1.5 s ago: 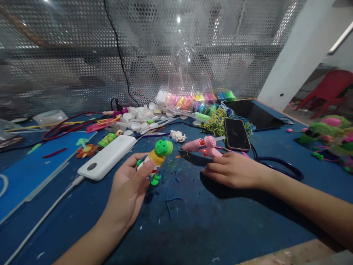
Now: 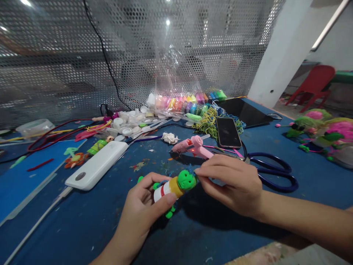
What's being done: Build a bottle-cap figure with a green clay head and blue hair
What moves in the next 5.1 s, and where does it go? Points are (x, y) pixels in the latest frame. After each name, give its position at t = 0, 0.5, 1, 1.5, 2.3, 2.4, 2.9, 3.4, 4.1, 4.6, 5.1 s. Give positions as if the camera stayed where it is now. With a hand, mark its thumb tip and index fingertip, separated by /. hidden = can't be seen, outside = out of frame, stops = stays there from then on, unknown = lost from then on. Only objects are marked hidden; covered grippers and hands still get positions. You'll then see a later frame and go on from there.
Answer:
bottle-cap figure with green clay head: (174, 188) (174, 188) (169, 182) (138, 159) (161, 177) (163, 178) (167, 183) (165, 181) (136, 163) (145, 167) (162, 180)
left hand: (180, 191)/(172, 185) (181, 191)/(172, 185) (172, 185)/(163, 179) (139, 159)/(135, 158) (163, 179)/(159, 174) (166, 181)/(160, 177) (171, 185)/(166, 181) (164, 180)/(162, 177) (132, 162)/(135, 160) (142, 167)/(145, 166) (162, 178)/(165, 177)
right hand: (201, 176)/(194, 177) (201, 176)/(195, 179) (201, 179)/(201, 170) (168, 206)/(168, 203) (196, 164)/(188, 166) (196, 163)/(188, 163) (191, 171)/(186, 174) (193, 174)/(188, 167) (173, 181)/(173, 181) (187, 171)/(182, 171) (197, 162)/(194, 166)

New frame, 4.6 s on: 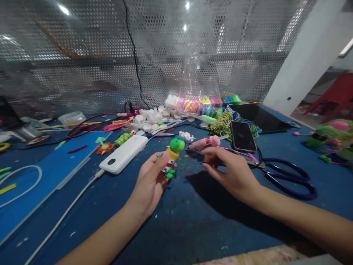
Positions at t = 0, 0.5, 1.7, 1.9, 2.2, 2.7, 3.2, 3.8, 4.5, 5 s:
bottle-cap figure with green clay head: (173, 155) (187, 167) (192, 171) (184, 163) (187, 168) (131, 134) (138, 140) (173, 159) (180, 163) (175, 159)
left hand: (172, 154)/(171, 155) (188, 165)/(188, 166) (194, 171)/(190, 170) (185, 163)/(185, 162) (189, 167)/(188, 167) (126, 131)/(130, 130) (135, 138)/(137, 138) (166, 155)/(173, 155) (175, 160)/(181, 159) (170, 158)/(178, 155)
right hand: (207, 164)/(203, 162) (221, 154)/(220, 156) (212, 166)/(209, 161) (217, 165)/(219, 142) (196, 170)/(193, 157) (209, 190)/(199, 188) (169, 207)/(170, 208) (195, 177)/(196, 182) (197, 170)/(194, 174) (205, 165)/(201, 164)

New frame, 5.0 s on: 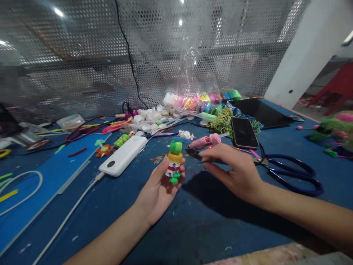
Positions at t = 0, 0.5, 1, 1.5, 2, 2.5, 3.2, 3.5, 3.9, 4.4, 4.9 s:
bottle-cap figure with green clay head: (174, 160) (172, 161) (170, 160) (180, 164) (183, 167) (183, 167) (177, 161) (160, 150) (157, 148) (154, 150) (155, 151)
pink hot glue gun: (210, 142) (210, 142) (213, 143) (243, 166) (244, 170) (243, 172) (223, 168) (214, 157) (203, 143) stops
bunch of short blue yarn strands: hidden (198, 185) (198, 185) (198, 185) (198, 185) (198, 185) (198, 185) (198, 185) (198, 185) (173, 162) (176, 156)
left hand: (169, 158)/(177, 155) (172, 163)/(171, 155) (176, 160)/(172, 152) (182, 164)/(183, 156) (186, 169)/(185, 161) (187, 170)/(185, 162) (181, 164)/(179, 156) (162, 150)/(161, 148) (153, 150)/(155, 148) (149, 153)/(154, 149) (151, 156)/(157, 150)
right hand: (205, 165)/(200, 164) (216, 153)/(226, 153) (211, 152)/(216, 155) (222, 169)/(216, 170) (220, 173)/(214, 166) (222, 174)/(229, 176) (219, 166)/(228, 173) unknown

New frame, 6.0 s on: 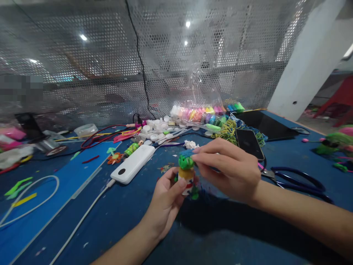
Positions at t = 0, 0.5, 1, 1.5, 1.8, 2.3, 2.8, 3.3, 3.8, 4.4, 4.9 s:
bottle-cap figure with green clay head: (186, 174) (185, 175) (187, 176) (187, 176) (188, 176) (189, 176) (165, 157) (173, 162) (191, 178) (191, 177) (184, 170)
bunch of short blue yarn strands: (188, 154) (187, 153) (189, 153) (188, 153) (189, 154) (190, 154) (190, 155) (191, 156) (192, 157) (193, 155) (182, 150)
left hand: (190, 178)/(188, 170) (189, 179)/(186, 171) (190, 181)/(187, 171) (191, 180)/(188, 171) (192, 182)/(189, 170) (193, 182)/(190, 170) (162, 158)/(167, 157) (173, 163)/(176, 163) (193, 180)/(191, 175) (197, 181)/(191, 173) (184, 171)/(186, 166)
right hand: (200, 161)/(192, 163) (198, 158)/(190, 156) (201, 161)/(188, 161) (197, 162)/(190, 162) (197, 159)/(191, 162) (196, 159)/(197, 153) (196, 194)/(196, 191) (196, 169)/(196, 175) (204, 162)/(195, 162) (202, 165)/(195, 165) (205, 155)/(202, 141)

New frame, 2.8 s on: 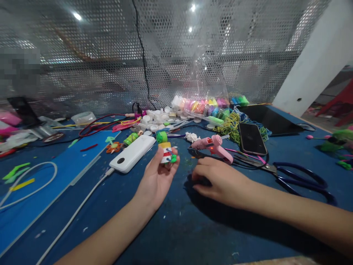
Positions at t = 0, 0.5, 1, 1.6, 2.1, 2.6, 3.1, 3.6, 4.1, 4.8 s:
bottle-cap figure with green clay head: (165, 147) (174, 153) (192, 169) (192, 168) (185, 161) (178, 157) (192, 167) stops
bunch of short blue yarn strands: (193, 145) (194, 146) (194, 147) (195, 146) (184, 140) (175, 138) (195, 147) stops
left hand: (162, 149)/(167, 147) (173, 154)/(176, 154) (195, 171)/(192, 166) (199, 172)/(192, 165) (186, 162)/(187, 157) (180, 157)/(180, 155) (196, 171)/(193, 164) (196, 171)/(194, 163) (196, 169)/(192, 160) (196, 167)/(192, 159)
right hand: (196, 185)/(196, 183) (198, 160)/(197, 166) (208, 153)/(199, 152) (205, 156)/(198, 155) (209, 146)/(206, 131) (209, 146)/(209, 149) (207, 159)/(200, 157) (209, 161)/(200, 158) (206, 157)/(200, 157) (208, 148)/(210, 149)

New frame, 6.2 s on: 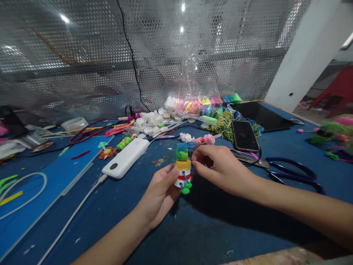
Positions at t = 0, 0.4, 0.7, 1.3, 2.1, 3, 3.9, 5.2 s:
bottle-cap figure with green clay head: (184, 167) (176, 163) (180, 164) (186, 170) (185, 170) (180, 167) (174, 164) (190, 173)
bunch of short blue yarn strands: (184, 146) (175, 143) (180, 144) (190, 150) (186, 151) (179, 150) (169, 139) (191, 155)
left hand: (184, 169)/(187, 162) (176, 165)/(180, 162) (182, 165)/(186, 160) (190, 172)/(191, 164) (191, 173)/(187, 168) (185, 170)/(183, 166) (166, 166)/(173, 160) (195, 177)/(194, 168)
right hand: (196, 163)/(196, 169) (195, 155)/(199, 158) (202, 149)/(205, 148) (196, 157)/(192, 158) (192, 158)/(191, 155) (200, 171)/(180, 152) (191, 168)/(191, 165) (199, 162)/(195, 168)

